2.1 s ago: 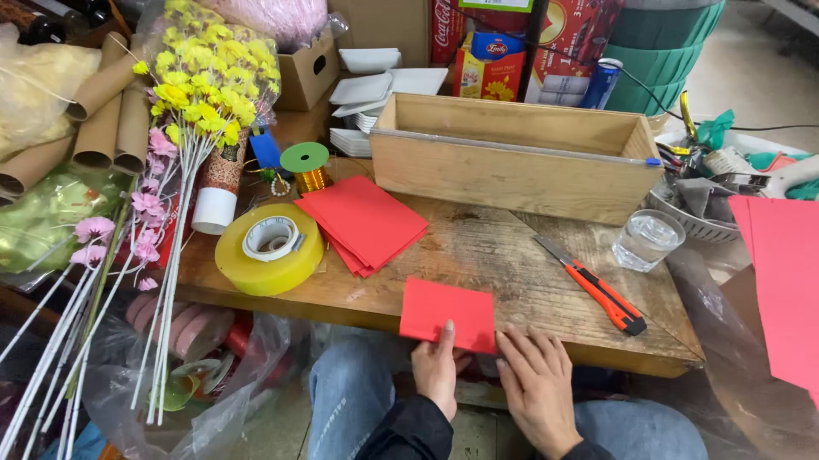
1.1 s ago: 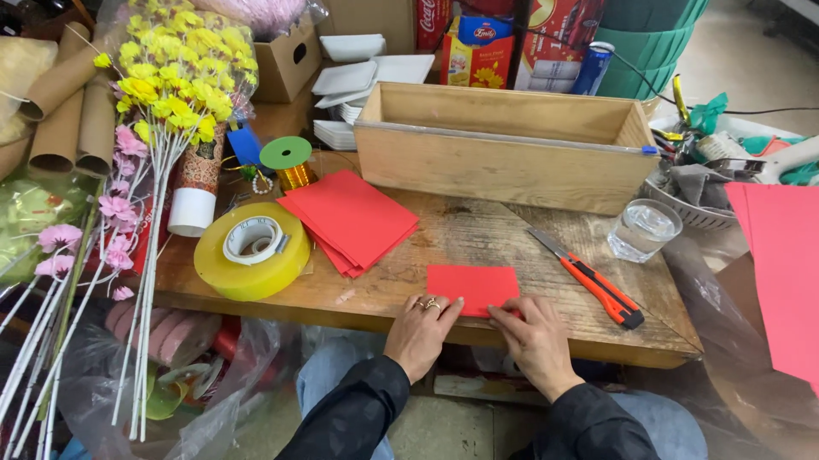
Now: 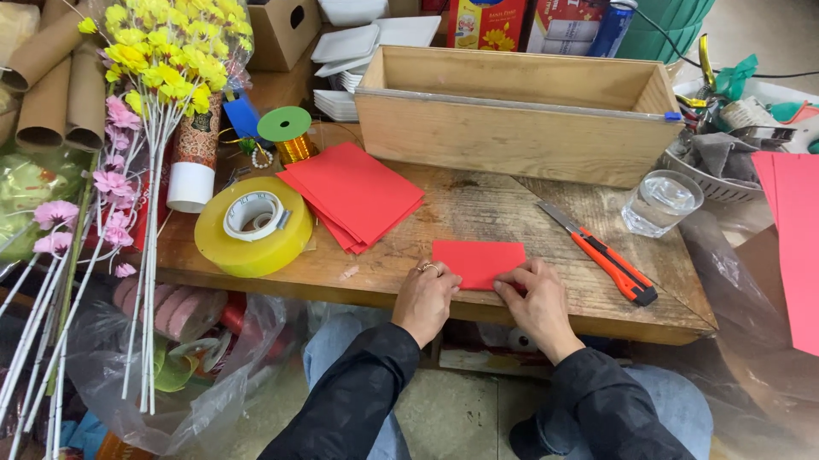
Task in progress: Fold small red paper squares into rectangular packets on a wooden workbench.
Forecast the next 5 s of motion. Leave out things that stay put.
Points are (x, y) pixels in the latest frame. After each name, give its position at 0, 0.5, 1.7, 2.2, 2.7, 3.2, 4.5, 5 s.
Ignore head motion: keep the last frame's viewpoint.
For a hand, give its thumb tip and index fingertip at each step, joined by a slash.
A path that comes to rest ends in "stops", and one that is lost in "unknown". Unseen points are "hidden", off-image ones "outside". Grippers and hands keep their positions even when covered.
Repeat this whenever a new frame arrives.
small folded red paper: (479, 264) (478, 265) (479, 265) (475, 269) (445, 270) (470, 260) stops
left hand: (458, 286)/(460, 288) (471, 315)/(462, 282) (468, 359)/(473, 285) (449, 330)/(408, 313) (443, 287)/(442, 268) (458, 290)/(452, 256) (458, 276)/(463, 276) (459, 278)/(464, 280)
right hand: (498, 286)/(499, 281) (494, 291)/(494, 285) (520, 313)/(522, 281) (513, 317)/(516, 284) (514, 322)/(511, 293) (496, 303)/(478, 289) (493, 276)/(492, 271) (493, 280)/(494, 274)

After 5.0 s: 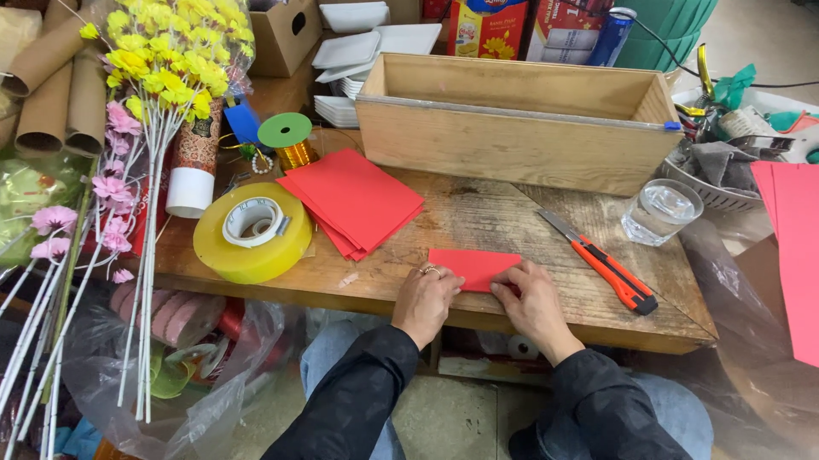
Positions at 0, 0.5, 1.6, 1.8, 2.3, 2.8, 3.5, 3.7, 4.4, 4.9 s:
small folded red paper: (475, 270) (473, 270) (473, 270) (474, 272) (458, 285) (448, 268) (477, 281) stops
left hand: (459, 287)/(464, 288) (461, 298)/(465, 287) (502, 357)/(505, 287) (454, 350)/(457, 283) (444, 343)/(405, 334) (442, 288)/(432, 258) (443, 306)/(461, 282) (445, 306)/(460, 286) (461, 290)/(463, 290) (460, 289)/(460, 293)
right hand: (493, 288)/(494, 283) (491, 292)/(493, 288) (514, 317)/(512, 288) (514, 314)/(512, 288) (500, 323)/(498, 296) (513, 322)/(514, 294) (509, 304)/(506, 288) (496, 309)/(495, 291) (497, 289)/(499, 282) (498, 292)/(499, 286)

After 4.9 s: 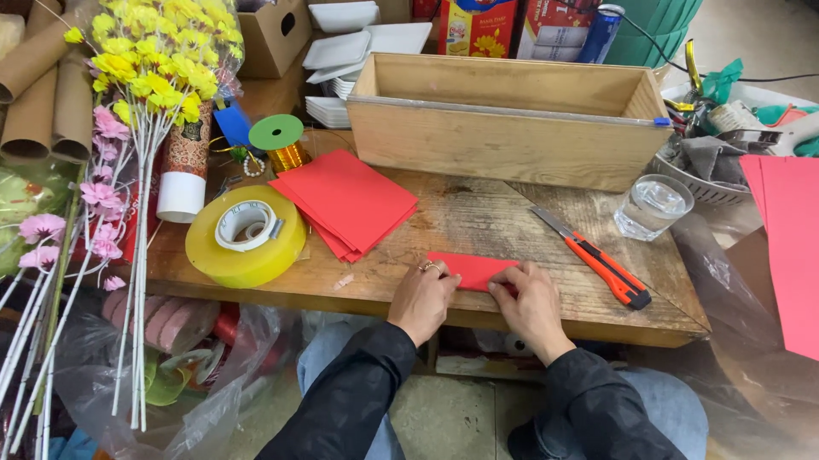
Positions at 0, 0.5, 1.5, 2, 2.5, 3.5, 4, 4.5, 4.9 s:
small folded red paper: (473, 272) (473, 271) (474, 274) (433, 294) (425, 287) (477, 285) (476, 277) stops
left hand: (456, 286)/(456, 290) (465, 328)/(458, 277) (433, 335)/(433, 276) (421, 321)/(401, 333) (426, 301)/(419, 314) (458, 294)/(464, 285) (457, 290)/(461, 290) stops
right hand: (493, 288)/(494, 283) (466, 309)/(465, 283) (524, 315)/(520, 289) (491, 331)/(486, 303) (504, 335)/(502, 303) (495, 302)/(493, 288) (491, 293)/(491, 287) (495, 286)/(494, 278) (500, 284)/(498, 276)

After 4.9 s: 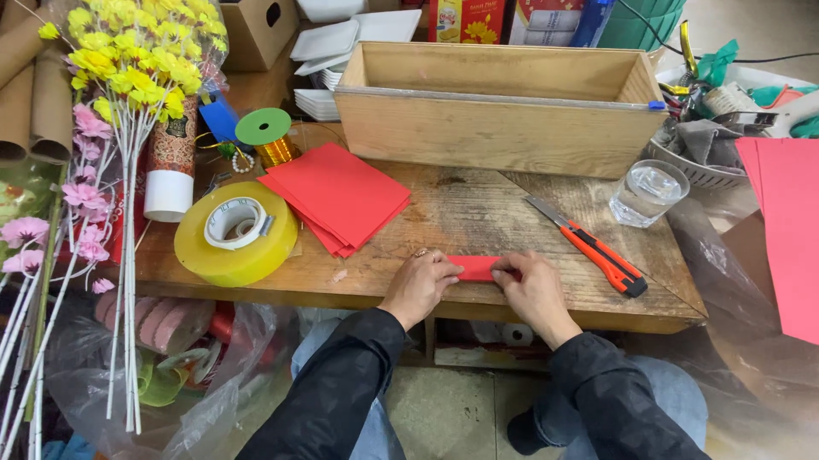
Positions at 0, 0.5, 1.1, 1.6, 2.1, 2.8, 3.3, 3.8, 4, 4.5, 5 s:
small folded red paper: (475, 268) (476, 269) (473, 269) (473, 271) (473, 268) (451, 289) (430, 291) (456, 277) (458, 282) (474, 301) (478, 310)
left hand: (458, 280)/(460, 279) (458, 283)/(459, 284) (461, 309)/(464, 277) (468, 327)/(461, 273) (491, 361)/(487, 274) (449, 330)/(405, 329) (432, 304)/(422, 299) (438, 271)/(426, 274) (454, 275)/(434, 274) (455, 283)/(461, 285) (461, 288)/(454, 301)
right hand: (497, 275)/(495, 267) (496, 278)/(493, 273) (486, 301)/(479, 279) (512, 305)/(508, 276) (515, 303)/(514, 275) (485, 326)/(494, 290) (466, 330)/(464, 282) (463, 300)/(470, 244) (468, 299)/(468, 255) (473, 312)/(470, 294) (480, 320)/(479, 305)

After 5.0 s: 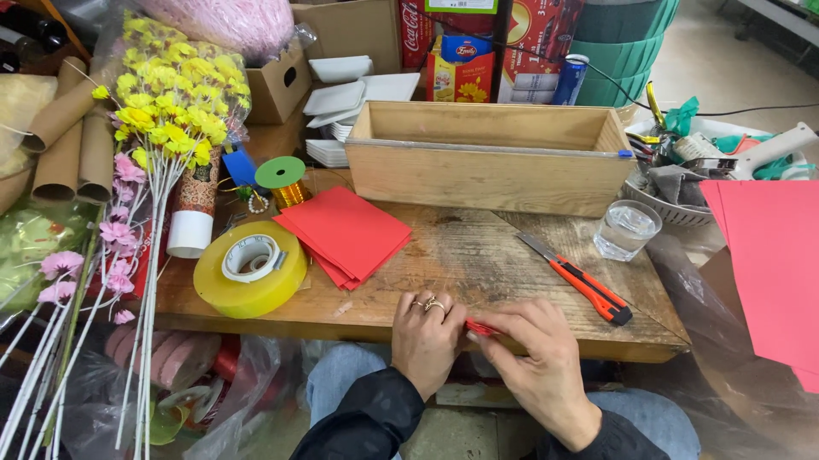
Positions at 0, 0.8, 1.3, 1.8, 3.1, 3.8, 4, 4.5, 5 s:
small folded red paper: (475, 327) (485, 303) (472, 294) (466, 299) (467, 299) (463, 296) (469, 298) stops
left hand: (460, 309)/(454, 322) (465, 316)/(455, 306) (444, 305)/(457, 286) (451, 308)/(456, 305) (452, 307)/(455, 305) (462, 338)/(453, 298) (470, 341)/(453, 296) (464, 357)/(455, 296) (432, 346)/(396, 314)
right hand: (476, 334)/(475, 320) (514, 314)/(532, 276) (486, 309)/(479, 299) (482, 306)/(479, 299) (489, 304)/(487, 297) (475, 322)/(471, 299) (509, 322)/(507, 296) (508, 323)/(506, 297) (503, 323)/(503, 304)

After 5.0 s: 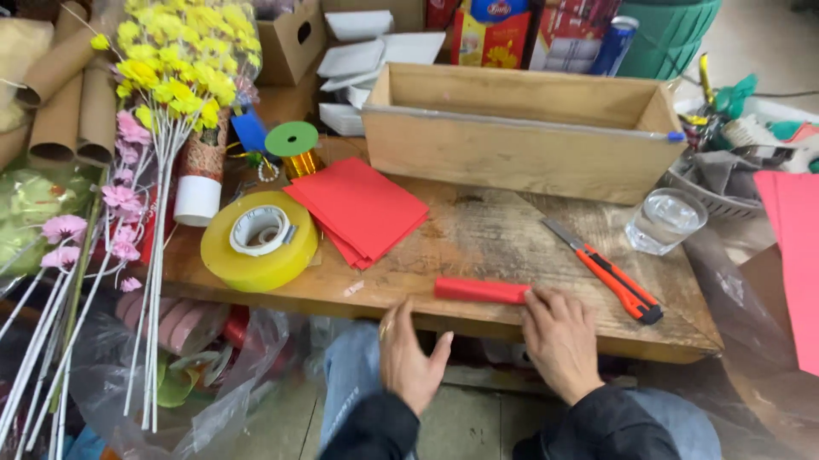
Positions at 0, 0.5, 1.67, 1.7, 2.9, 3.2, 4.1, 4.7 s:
small folded red paper: (484, 291) (449, 331) (503, 355) (503, 355) (510, 381) (506, 378) (495, 380) (512, 358)
left hand: (447, 334)/(410, 299) (465, 328)/(465, 336) (495, 348)/(497, 334) (495, 348)/(499, 334) (502, 365)/(515, 353) (509, 387)/(514, 355) (504, 387)/(511, 368) (503, 374)/(511, 345)
right hand: (524, 315)/(525, 294) (503, 343)/(505, 313) (501, 363)/(499, 352) (501, 363)/(500, 352) (511, 397)/(500, 366) (510, 396)/(503, 364) (513, 378)/(508, 375) (507, 383)/(509, 367)

